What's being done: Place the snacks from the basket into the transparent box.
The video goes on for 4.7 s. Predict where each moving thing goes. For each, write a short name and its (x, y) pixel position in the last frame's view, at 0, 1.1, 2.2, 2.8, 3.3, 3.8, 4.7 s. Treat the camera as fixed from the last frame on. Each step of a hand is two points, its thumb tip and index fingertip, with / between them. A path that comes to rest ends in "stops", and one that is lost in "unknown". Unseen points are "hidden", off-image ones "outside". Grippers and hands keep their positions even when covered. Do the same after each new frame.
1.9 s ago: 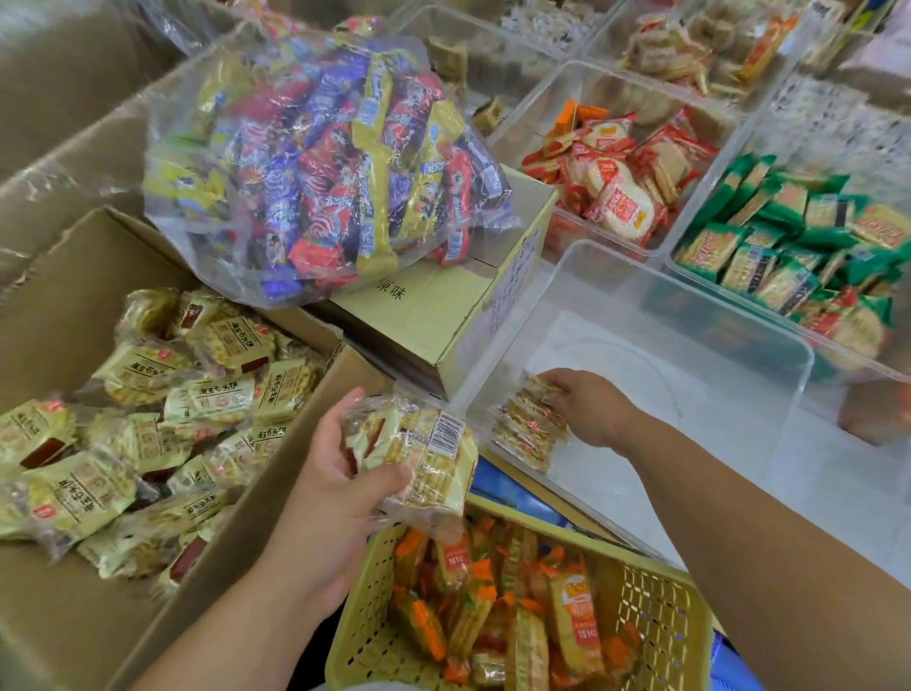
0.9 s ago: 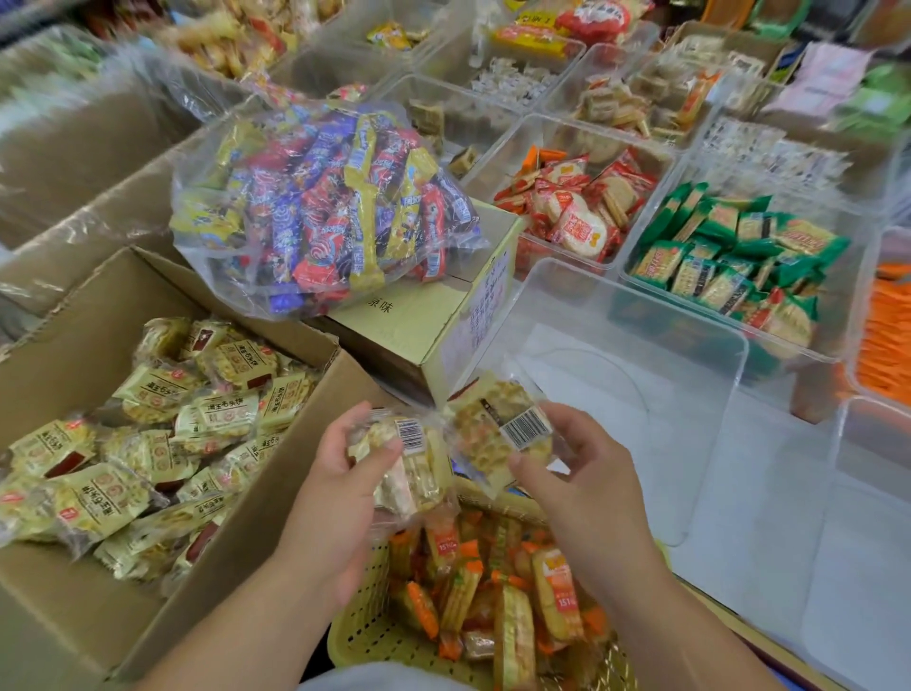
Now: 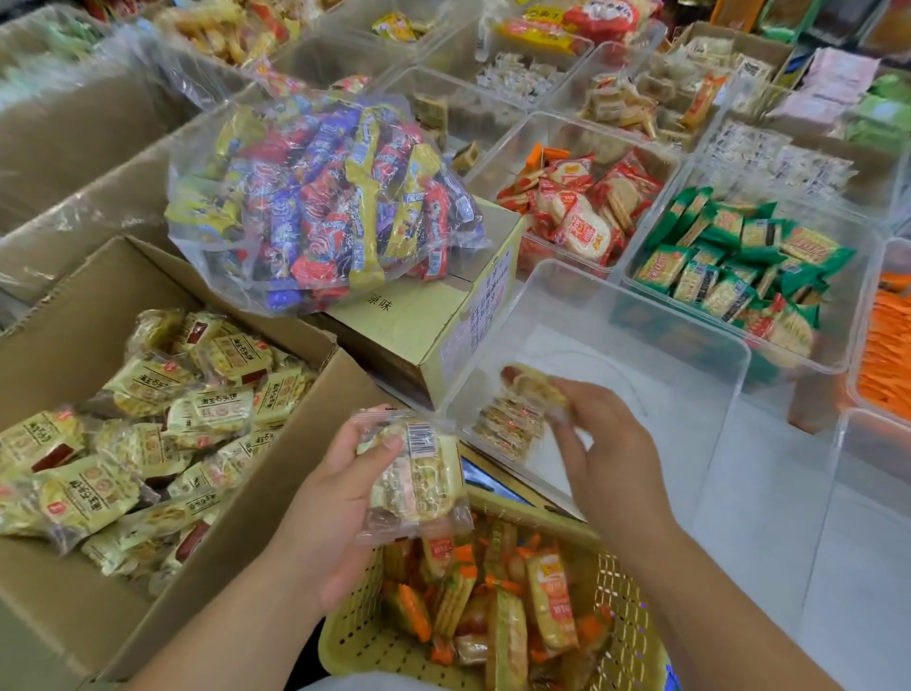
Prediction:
yellow wrapped cracker packet: (414, 474) (483, 463) (575, 364) (525, 372) stops
left hand: (402, 440)/(407, 415) (455, 493)/(494, 444) (503, 422)/(470, 374) (502, 451)/(458, 371) (504, 450)/(460, 372) (370, 481)/(369, 425) (96, 499)/(104, 459)
right hand: (555, 416)/(547, 382) (520, 418)/(467, 426) (597, 385)/(592, 363) (523, 371)/(520, 361) (517, 379)/(520, 363) (486, 380)/(505, 354) (127, 532)/(194, 502)

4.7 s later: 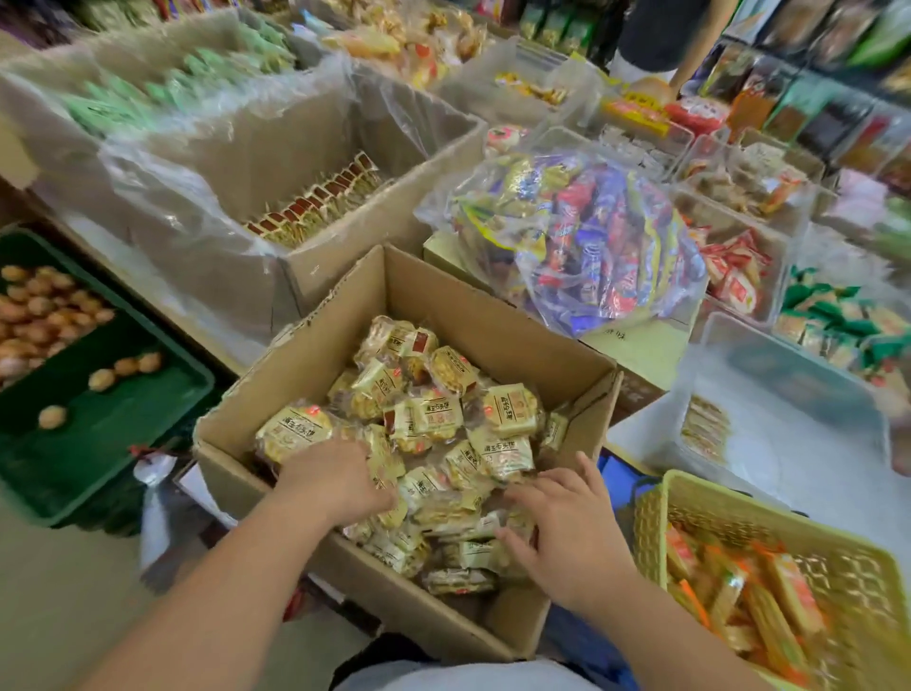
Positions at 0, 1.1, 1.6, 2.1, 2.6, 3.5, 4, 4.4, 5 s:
yellow wrapped cracker packet: hidden (475, 432) (622, 417) (794, 408) (813, 423) (703, 387) (730, 392) stops
yellow wrapped cracker packet: hidden (345, 394) (519, 378) (672, 410) (764, 403) (723, 403) (730, 395) (794, 410) (782, 362)
yellow wrapped cracker packet: hidden (349, 472) (539, 450) (677, 485) (768, 476) (732, 460) (737, 457) (788, 486) (722, 438)
left hand: (400, 494)/(362, 457) (334, 431)/(326, 386) (520, 431)/(504, 397) (668, 458)/(624, 401) (756, 436)/(740, 398) (725, 440)/(693, 407) (730, 431)/(699, 404) (796, 442)/(772, 414) (715, 433)/(703, 399)
right hand: (495, 523)/(503, 501) (491, 421)/(480, 418) (657, 408)/(613, 401) (817, 403)/(765, 402) (811, 436)/(779, 404) (701, 384)/(691, 379) (724, 376)/(712, 357) (769, 473)/(761, 395) (777, 374)/(767, 359)

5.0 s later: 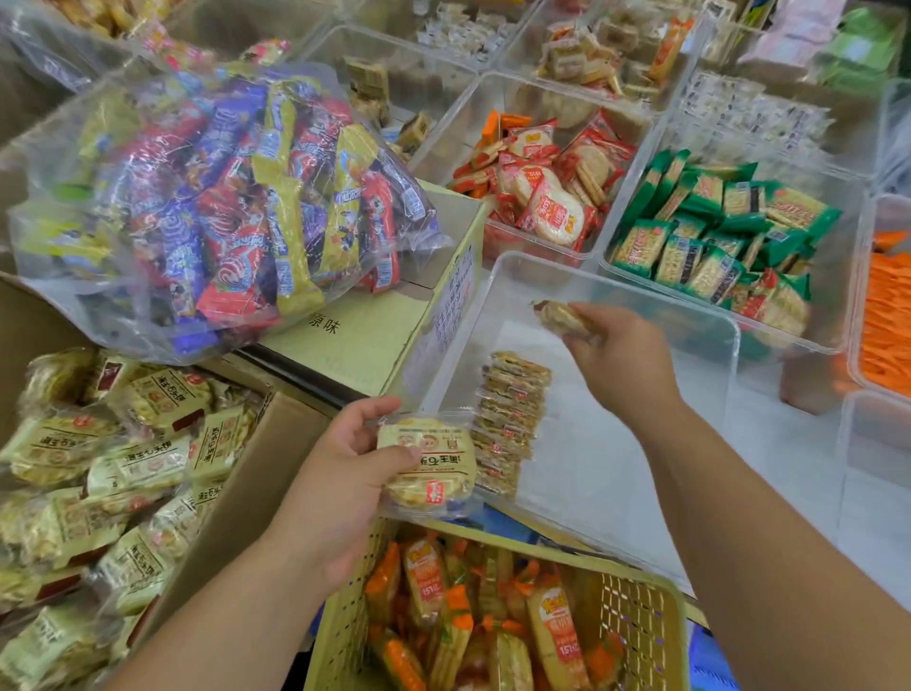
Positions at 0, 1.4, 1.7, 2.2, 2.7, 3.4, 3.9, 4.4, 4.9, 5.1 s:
yellow wrapped cracker packet: (562, 319) (519, 350) (519, 350) (519, 350) (519, 350) hidden hidden hidden hidden hidden
yellow wrapped cracker packet: (426, 463) (562, 341) (536, 322) (514, 334) (525, 338) stops
yellow wrapped cracker packet: hidden hidden hidden hidden hidden hidden (113, 618) (110, 614) (99, 621) (79, 619)
yellow wrapped cracker packet: hidden hidden hidden hidden hidden hidden hidden (22, 640) outside outside
left hand: (418, 457)/(409, 407) (483, 470)/(436, 392) (481, 485)/(432, 389) (481, 480)/(437, 390) (468, 497)/(443, 405) (87, 600)/(99, 518) outside/(83, 610) outside/(49, 606) outside/(36, 601) outside/(41, 584)
right hand: (569, 333)/(562, 311) (563, 365)/(556, 322) (538, 331)/(534, 309) (502, 345)/(506, 330) (502, 356)/(529, 315) (78, 645)/(120, 568) (106, 630)/(153, 561) (41, 667)/(182, 535) (58, 670)/(151, 558) (50, 662)/(130, 552)

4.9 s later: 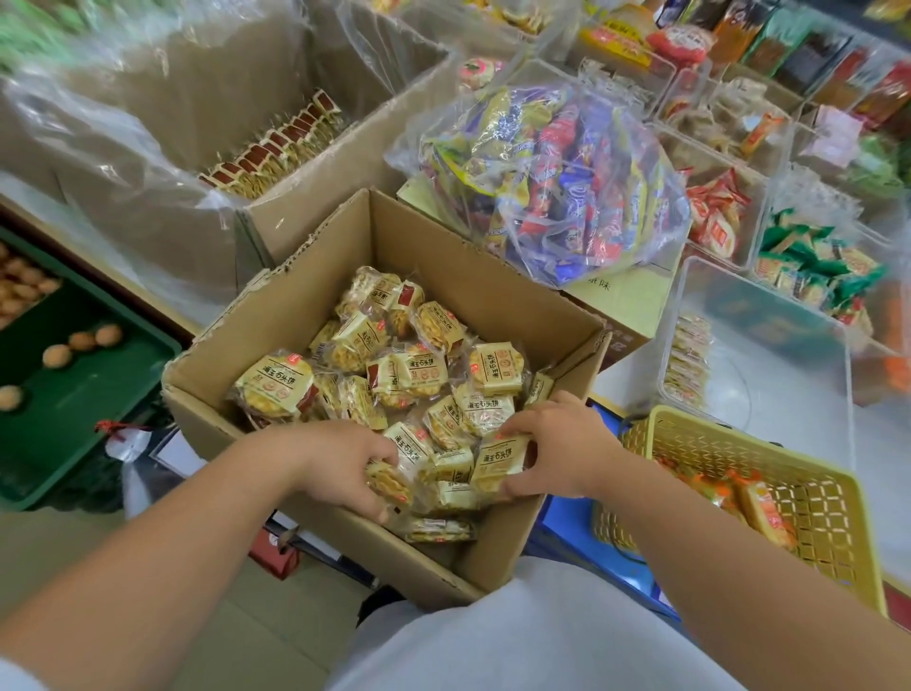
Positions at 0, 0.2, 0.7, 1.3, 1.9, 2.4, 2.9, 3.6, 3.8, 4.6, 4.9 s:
yellow wrapped cracker packet: (501, 462) (498, 456) (615, 356) (740, 347) (756, 293) (674, 313) (666, 316) (751, 302) stops
yellow wrapped cracker packet: (389, 482) (391, 473) (502, 374) (690, 373) (689, 361) (685, 361) (694, 358) (786, 358) (768, 373) (789, 283) (709, 285)
yellow wrapped cracker packet: hidden hidden (464, 346) (673, 333) hidden hidden hidden (699, 344) (718, 342) (712, 330) (692, 349)
left hand: (386, 511)/(401, 457) (387, 497)/(397, 446) (492, 364)/(498, 355) (696, 338)/(699, 341) (687, 340)/(675, 347) (681, 342)/(670, 350) (690, 338)/(677, 342) (710, 332)/(682, 331) (739, 342)/(719, 351) (707, 331)/(714, 316) (690, 352)/(693, 338)
right hand: (496, 486)/(498, 431) (496, 478)/(495, 422) (613, 377)/(631, 337) (749, 391)/(761, 345) (772, 288)/(766, 294) (678, 307)/(673, 304) (677, 306)/(673, 310) (785, 377)/(807, 357) (773, 397)/(807, 374) (782, 300)/(798, 289) (720, 314)/(725, 294)

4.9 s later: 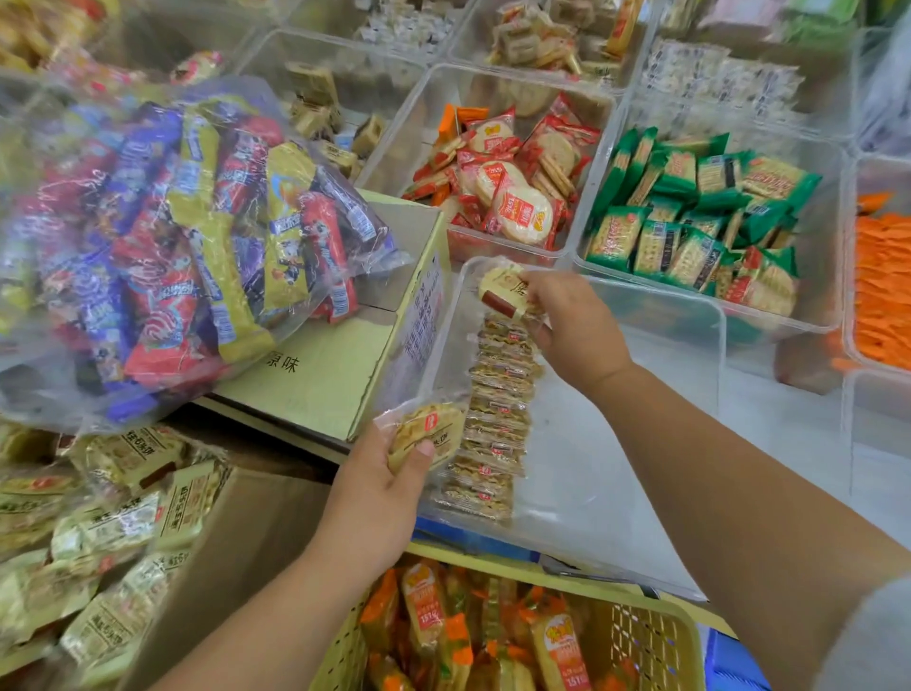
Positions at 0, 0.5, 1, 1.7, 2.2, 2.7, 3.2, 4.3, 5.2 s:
yellow wrapped cracker packet: (505, 292) (523, 316) (496, 303) (511, 297) (506, 306) (496, 308) (504, 307) stops
right hand: (535, 328)/(528, 302) (549, 331)/(544, 312) (537, 318)/(523, 301) (524, 308)/(516, 311) (518, 317)/(536, 317) (508, 314)/(523, 309) (505, 301)/(518, 329) (524, 332)/(522, 329) (492, 396)/(504, 356)

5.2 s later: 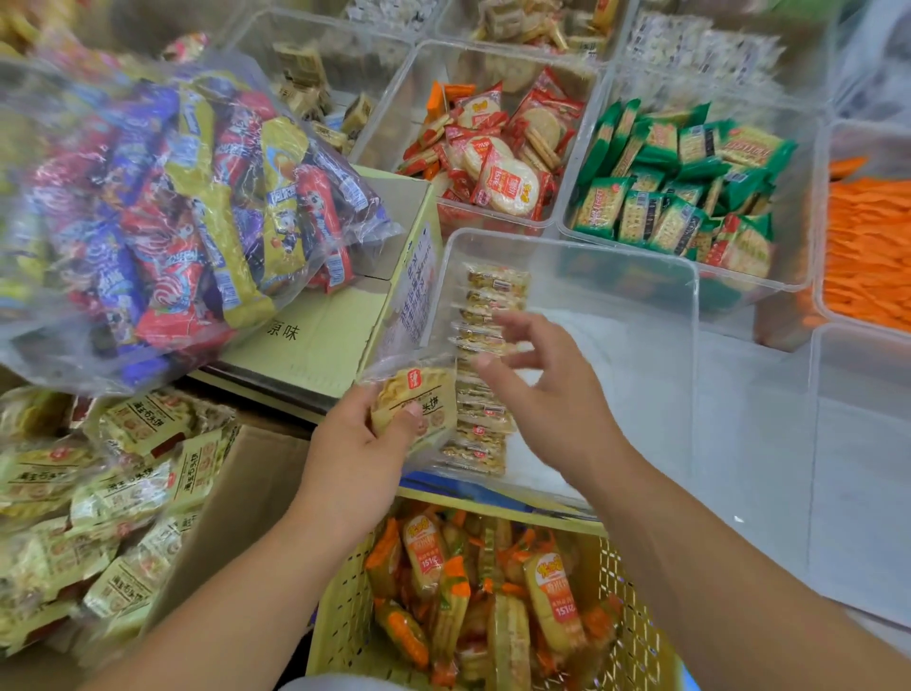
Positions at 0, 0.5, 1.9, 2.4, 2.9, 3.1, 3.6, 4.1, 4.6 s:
yellow wrapped cracker packet: (414, 403) (545, 414) hidden hidden hidden hidden hidden hidden hidden
bunch of yellow cracker packets: hidden hidden hidden hidden hidden outside (52, 547) outside outside
left hand: (418, 402)/(417, 378) (490, 493)/(466, 413) (274, 591)/(272, 533) outside outside/(26, 516) outside/(51, 500) (76, 530)/(74, 503) outside outside
right hand: (479, 348)/(490, 313) (583, 415)/(558, 396) (390, 467)/(397, 430) (42, 665)/(123, 608) (33, 659)/(143, 595) (47, 651)/(145, 591) (64, 642)/(148, 602) (65, 636)/(141, 602) outside

